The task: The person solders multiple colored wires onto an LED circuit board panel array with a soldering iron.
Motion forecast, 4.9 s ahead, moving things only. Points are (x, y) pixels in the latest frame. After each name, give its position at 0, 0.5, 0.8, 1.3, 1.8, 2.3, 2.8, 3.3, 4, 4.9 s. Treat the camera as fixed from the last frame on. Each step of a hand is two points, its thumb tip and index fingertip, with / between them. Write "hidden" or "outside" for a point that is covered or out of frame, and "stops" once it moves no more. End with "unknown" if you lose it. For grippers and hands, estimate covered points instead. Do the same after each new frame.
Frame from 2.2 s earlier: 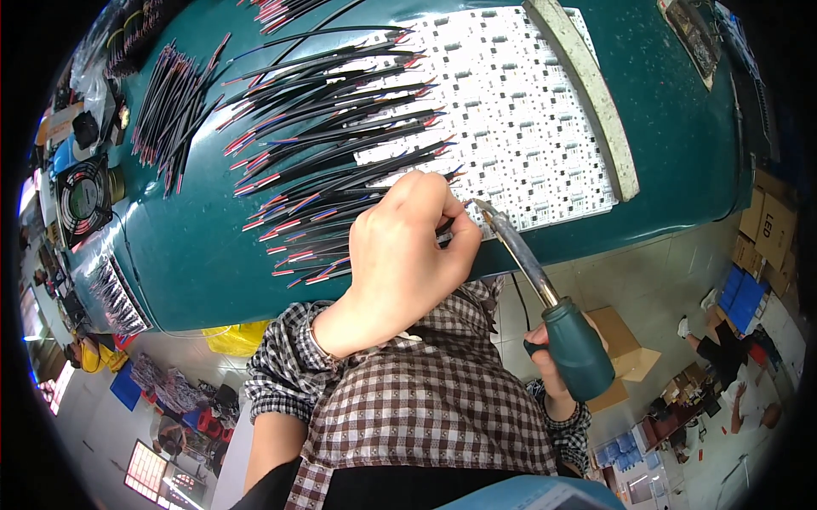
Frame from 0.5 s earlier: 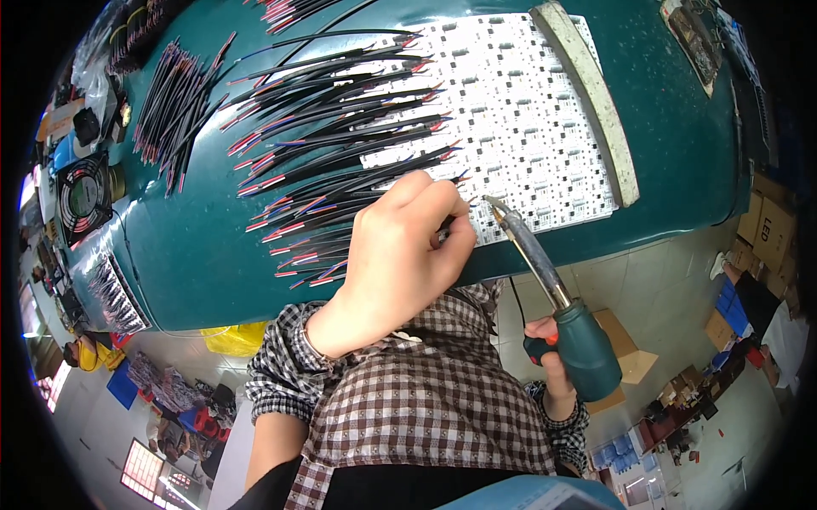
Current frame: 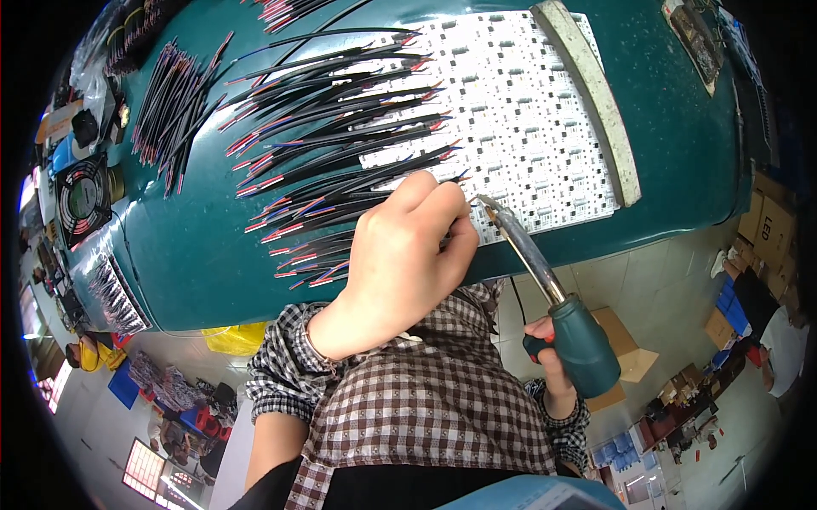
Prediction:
green soldering gun: (571, 317) (563, 321) (575, 332) (647, 281) (725, 335) (688, 323) (690, 323) (677, 338) (657, 333) (580, 345)
black cable with blue and red leads: hidden hidden hidden hidden hidden hidden (405, 266) (454, 234) (432, 257) (436, 271)
left hand: (458, 222)/(453, 223) (458, 222)/(453, 223) (451, 223)/(445, 224) (419, 197)/(423, 191) (371, 196)/(381, 183) (394, 238)/(450, 212) (376, 222)/(404, 169) (437, 250)/(462, 218) (451, 247)/(453, 236) (461, 256)/(457, 249)
right hand: (526, 352)/(533, 326) (515, 355)/(536, 319) (524, 360)/(535, 322) (621, 309)/(626, 287) (712, 372)/(713, 297) (672, 359)/(658, 294) (672, 363)/(660, 300) (654, 392)/(650, 316) (635, 389)/(625, 317) (537, 380)/(547, 350)

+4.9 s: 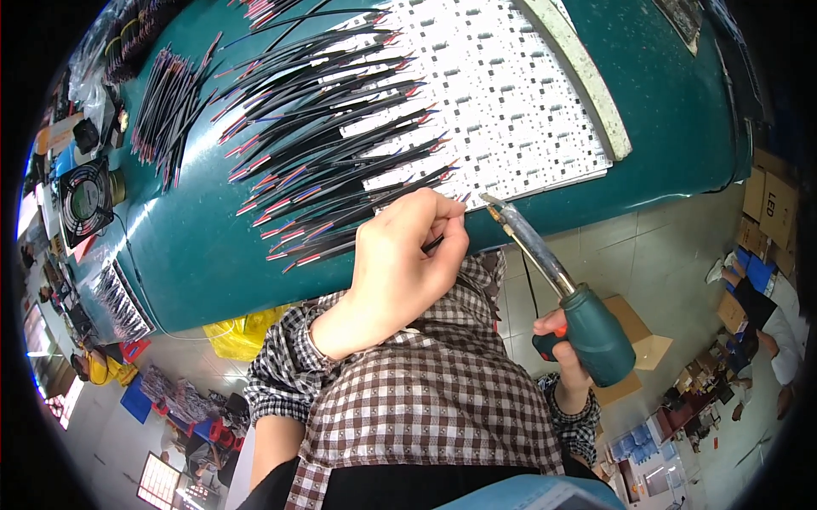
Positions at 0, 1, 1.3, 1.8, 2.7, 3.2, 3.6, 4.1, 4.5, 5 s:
green soldering gun: (583, 309) (577, 305) (576, 305) (568, 309) (585, 304) (583, 304) (579, 301) (573, 299) (571, 304) (612, 286)
black cable with blue and red leads: (434, 242) (436, 242) (435, 242) (435, 241) (437, 232) (437, 230) (443, 232) (444, 230) (448, 227) (423, 234)
left hand: (456, 224)/(451, 217) (452, 220)/(451, 213) (453, 219)/(452, 213) (453, 219)/(450, 212) (454, 211)/(454, 202) (457, 210)/(459, 201) (456, 208)/(456, 200) (456, 209)/(456, 201) (456, 206)/(456, 200) (444, 221)/(449, 198)
right hand: (544, 346)/(551, 316) (531, 342)/(542, 318) (537, 343)/(545, 316) (519, 344)/(543, 310) (541, 342)/(549, 303) (540, 341)/(545, 313) (538, 339)/(543, 314) (530, 339)/(539, 312) (521, 341)/(539, 303) (578, 334)/(576, 274)

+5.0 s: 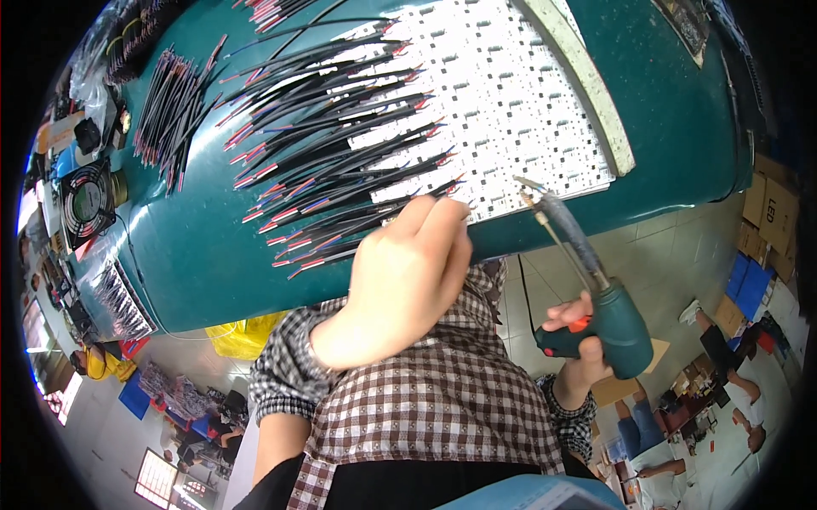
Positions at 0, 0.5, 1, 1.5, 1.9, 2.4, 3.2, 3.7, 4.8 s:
green soldering gun: (611, 303) (682, 263) (710, 241) (710, 243) (707, 246) (717, 254) (722, 215) (694, 211) (644, 229)
black cable with blue and red leads: (439, 254) (410, 267) stops
single black cable with colored leads: (297, 34) (297, 34) (340, 13) hidden hidden hidden hidden hidden hidden
bunch of black cables with red and white leads: hidden hidden hidden hidden outside outside (373, 45) (426, 44) (435, 51)
left hand: (454, 237)/(460, 215) (420, 243)/(426, 160) (343, 8)/outside outside outside outside (421, 40)/(395, 40) (446, 51)/(430, 39) (448, 58)/(430, 47)
right hand: (577, 349)/(578, 290) (671, 308)/(648, 246) (699, 280)/(677, 218) (697, 282)/(675, 220) (699, 289)/(678, 228) (708, 301)/(683, 238) (715, 270)/(678, 199) (688, 262)/(644, 201) (586, 288)/(604, 227)

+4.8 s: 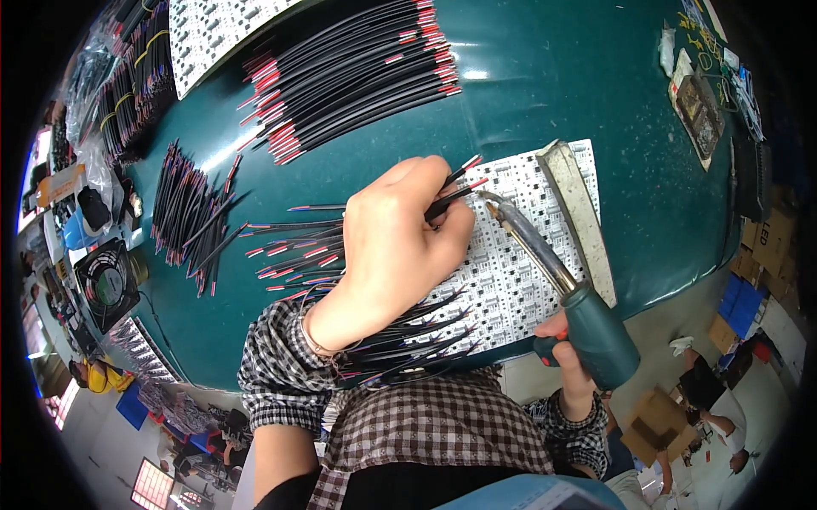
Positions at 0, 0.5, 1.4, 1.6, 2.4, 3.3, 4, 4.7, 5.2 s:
bunch of black cables with red and white leads: (438, 200) (438, 202) (443, 210) (444, 211) (447, 216) (448, 216) (439, 222) stops
left hand: (447, 204)/(434, 200) (448, 205)/(433, 203) (452, 212)/(440, 206) (453, 213)/(441, 207) (456, 216)/(444, 212) (457, 218)/(445, 212) (455, 225)/(445, 218) (458, 225)/(439, 227) (456, 221)/(436, 227)
right hand: (537, 350)/(557, 303) (528, 354)/(544, 318) (540, 353)/(557, 309) (538, 353)/(557, 311) (546, 351)/(561, 313) (536, 351)/(550, 322) (566, 349)/(565, 295) (530, 351)/(549, 312) (520, 347)/(542, 311)

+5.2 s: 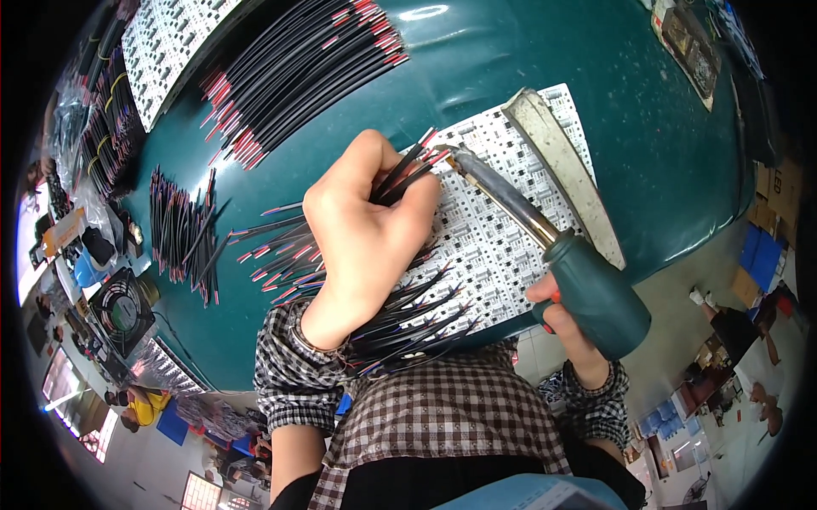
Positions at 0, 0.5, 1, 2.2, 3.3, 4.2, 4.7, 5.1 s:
green soldering gun: (572, 258) (575, 263) (611, 265) (615, 290) (584, 285) (589, 288) (591, 284) (583, 281)
bunch of black cables with red and white leads: (391, 186) (389, 185) (384, 180) (394, 219) (410, 203) stops
left hand: (413, 176)/(388, 186) (409, 176)/(384, 184) (406, 176)/(394, 168) (420, 205)/(409, 200) (425, 197)/(410, 195) (424, 196)/(411, 197) (431, 194)/(412, 197) (432, 195)/(413, 196)
right hand: (518, 312)/(539, 268) (521, 318)/(535, 283) (577, 318)/(567, 255) (586, 335)/(576, 267) (533, 331)/(554, 283) (541, 334)/(561, 278) (543, 331)/(567, 272) (534, 329)/(558, 275)

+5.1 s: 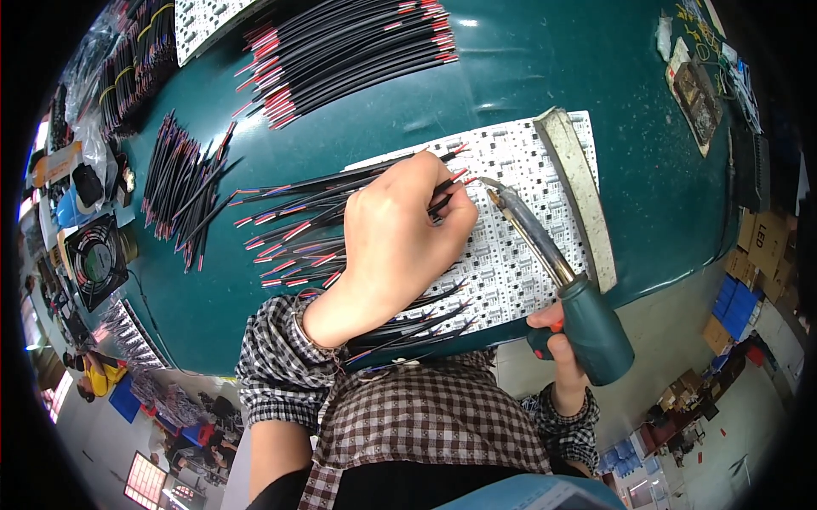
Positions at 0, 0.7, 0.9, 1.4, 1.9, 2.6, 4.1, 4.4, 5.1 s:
green soldering gun: (581, 300) (579, 299) (578, 300) (592, 304) (589, 295) (576, 297) (620, 320) (620, 327) (595, 333)
bunch of black cables with red and white leads: (439, 199) (439, 198) (438, 198) (439, 198) (445, 199) (444, 201) (427, 249) (453, 251) (453, 229)
left hand: (458, 195)/(440, 193) (456, 194)/(439, 194) (457, 193)/(439, 193) (456, 194)/(442, 192) (458, 190)/(443, 198) (457, 193)/(439, 201) (445, 247)/(449, 236) (470, 246)/(468, 239) (467, 225)/(459, 223)
right hand: (531, 341)/(556, 293) (528, 342)/(558, 292) (526, 339)/(550, 300) (540, 346)/(561, 298) (542, 338)/(565, 287) (521, 339)/(549, 294) (597, 357)/(591, 298) (595, 367)/(590, 307) (568, 370)/(565, 313)

